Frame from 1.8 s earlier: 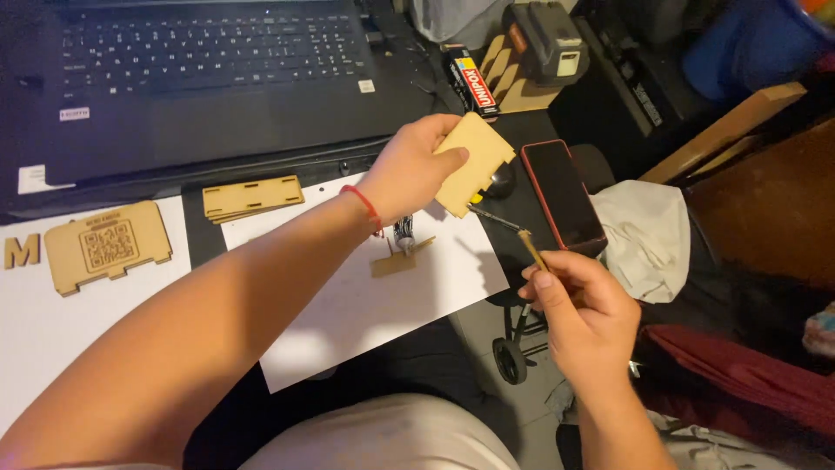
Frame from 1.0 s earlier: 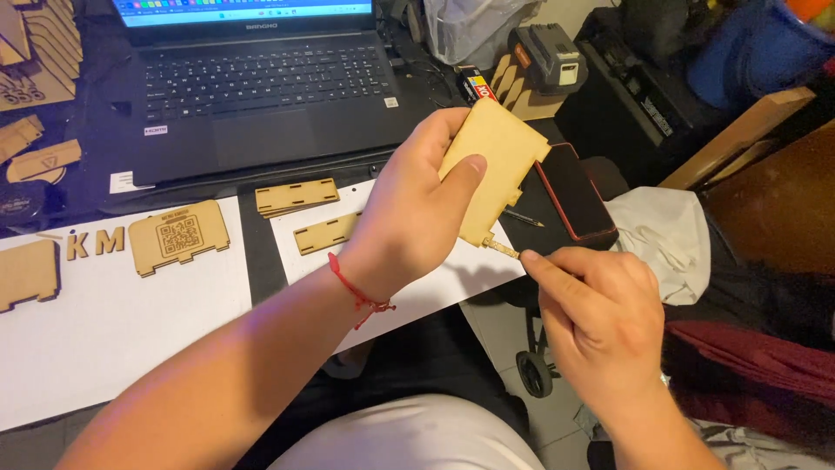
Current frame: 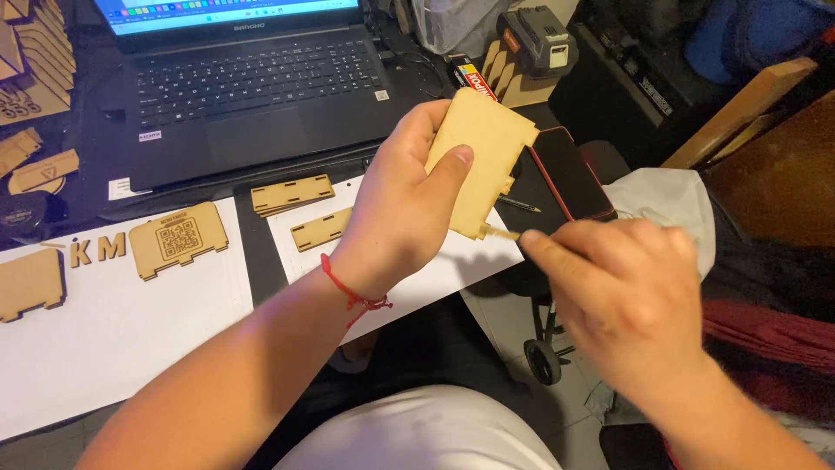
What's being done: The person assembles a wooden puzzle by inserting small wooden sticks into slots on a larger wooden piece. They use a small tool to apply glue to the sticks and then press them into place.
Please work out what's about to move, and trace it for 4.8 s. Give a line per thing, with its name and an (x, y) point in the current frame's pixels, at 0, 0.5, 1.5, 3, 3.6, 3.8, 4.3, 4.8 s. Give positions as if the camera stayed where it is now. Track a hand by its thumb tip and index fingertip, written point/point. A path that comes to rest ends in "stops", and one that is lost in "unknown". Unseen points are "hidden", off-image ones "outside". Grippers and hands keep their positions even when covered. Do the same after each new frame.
plain wooden panel with three tabs: (479, 161) (479, 167) (476, 179) (489, 186) (482, 181) (482, 187) (471, 186) (471, 183)
thin wooden glue stick: (510, 236) (509, 247) (506, 259) (519, 273) (546, 277) (525, 256) (508, 264) (524, 267)
left hand: (458, 146)/(472, 118) (456, 150)/(470, 124) (454, 163)/(470, 130) (462, 180)/(479, 136) (457, 168)/(471, 133) (457, 172)/(472, 139) (448, 173)/(462, 143) (444, 169)/(462, 139)
right hand: (562, 248)/(528, 238) (569, 253)/(532, 246) (556, 269)/(526, 256) (532, 274)/(534, 286) (544, 296)/(549, 292) (529, 272)/(516, 271) (527, 271)/(520, 254) (536, 296)/(507, 302)

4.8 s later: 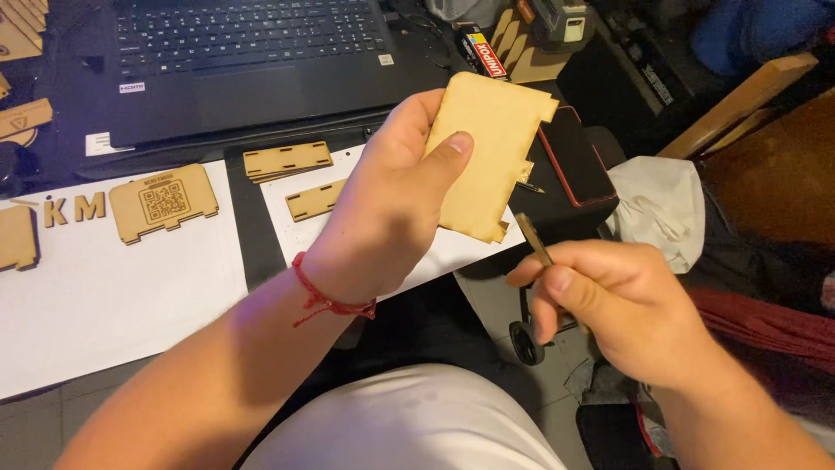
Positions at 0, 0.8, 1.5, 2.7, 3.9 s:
plain wooden panel with three tabs: (488, 154) (474, 155) (485, 153) (495, 147) (483, 113)
thin wooden glue stick: (536, 245) (504, 239) (531, 241) (517, 244) (467, 230)
left hand: (461, 136)/(480, 106) (451, 139)/(466, 107) (457, 136)/(472, 104) (467, 154)/(469, 88) (467, 99)/(472, 81)
right hand: (548, 276)/(515, 281) (517, 261)/(506, 265) (539, 267)/(514, 272) (531, 265)/(514, 272) (479, 242)/(470, 232)

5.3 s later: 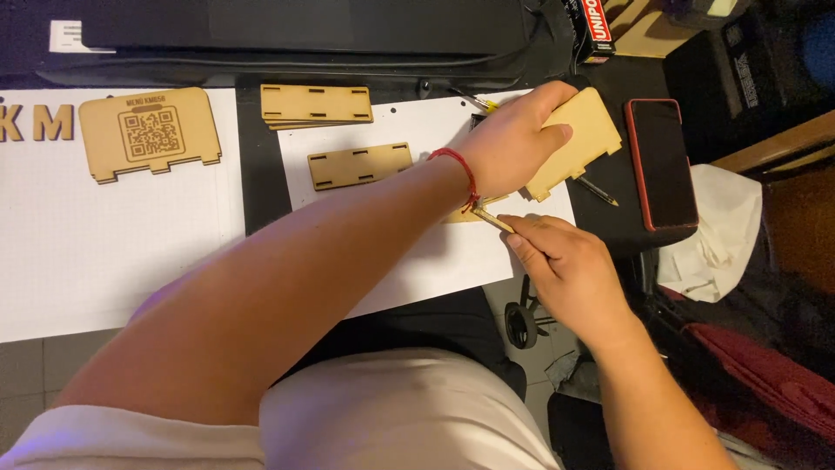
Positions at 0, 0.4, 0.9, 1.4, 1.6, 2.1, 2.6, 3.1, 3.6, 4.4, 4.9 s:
plain wooden panel with three tabs: (569, 141) (570, 141) (565, 118) (618, 95) (637, 150) (651, 181) (647, 205) (673, 255) (752, 358) (722, 466) (665, 445)
thin wooden glue stick: (497, 223) (513, 214) (657, 223) (785, 225) (766, 200) (743, 200) (739, 229) (742, 257) (777, 308) outside (784, 425)
left hand: (563, 126)/(578, 110) (563, 126)/(580, 113) (555, 98)/(567, 84) (609, 64)/(631, 44) (634, 107)/(644, 94) (644, 147)/(661, 123) (639, 168)/(653, 140) (664, 240)/(680, 172) (731, 371)/(741, 267) outside/(746, 349) (660, 449)/(695, 338)
right hand: (514, 238)/(499, 217) (528, 231)/(509, 218) (659, 253)/(645, 231) (788, 257)/(788, 226) (808, 231)/(811, 211) (780, 235)/(777, 211) (782, 259)/(783, 237) (781, 299)/(740, 271) (819, 350)/(773, 322) outside outside

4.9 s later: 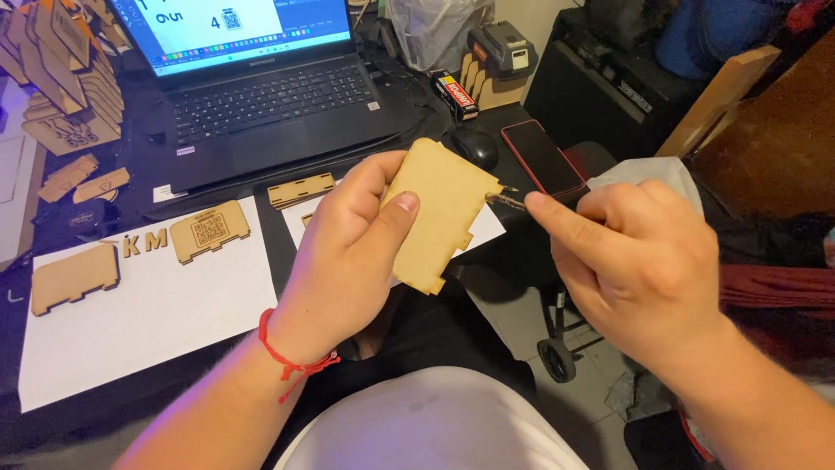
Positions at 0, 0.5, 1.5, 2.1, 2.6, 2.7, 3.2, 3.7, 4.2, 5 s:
plain wooden panel with three tabs: (436, 213) (438, 213) (442, 223) (455, 241) (448, 243) (446, 242) (444, 240) (425, 239) (429, 237) (435, 239)
thin wooden glue stick: (515, 205) (503, 196) (527, 215) (512, 223) (519, 238) (519, 242) (504, 228) (522, 228) (519, 231) (509, 244)
left hand: (406, 195)/(431, 169) (408, 198)/(433, 173) (413, 208)/(434, 177) (428, 220)/(447, 195) (420, 226)/(439, 197) (418, 225)/(438, 196) (418, 221)/(438, 190) (397, 222)/(415, 184) (400, 226)/(417, 193) (401, 235)/(415, 202)
right hand: (570, 211)/(536, 196) (535, 217)/(520, 192) (553, 227)/(523, 225) (538, 239)/(558, 276) (539, 245)/(564, 273) (542, 246)/(567, 274) (531, 239)/(520, 236) (545, 239)/(539, 235) (546, 245)/(524, 235) (537, 250)/(524, 271)

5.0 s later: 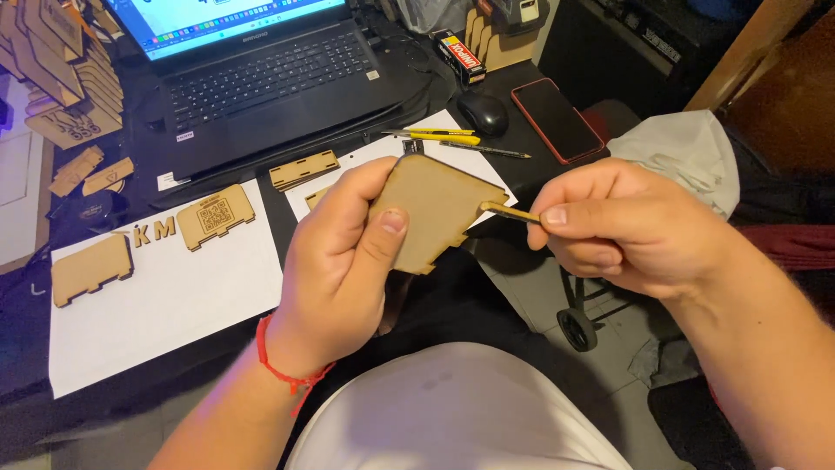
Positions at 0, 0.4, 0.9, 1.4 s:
thin wooden glue stick: (517, 214) (520, 220) (506, 193) (512, 194)
right hand: (548, 219)/(534, 243) (541, 243)/(524, 250) (530, 215)/(505, 239) (533, 211)/(514, 227)

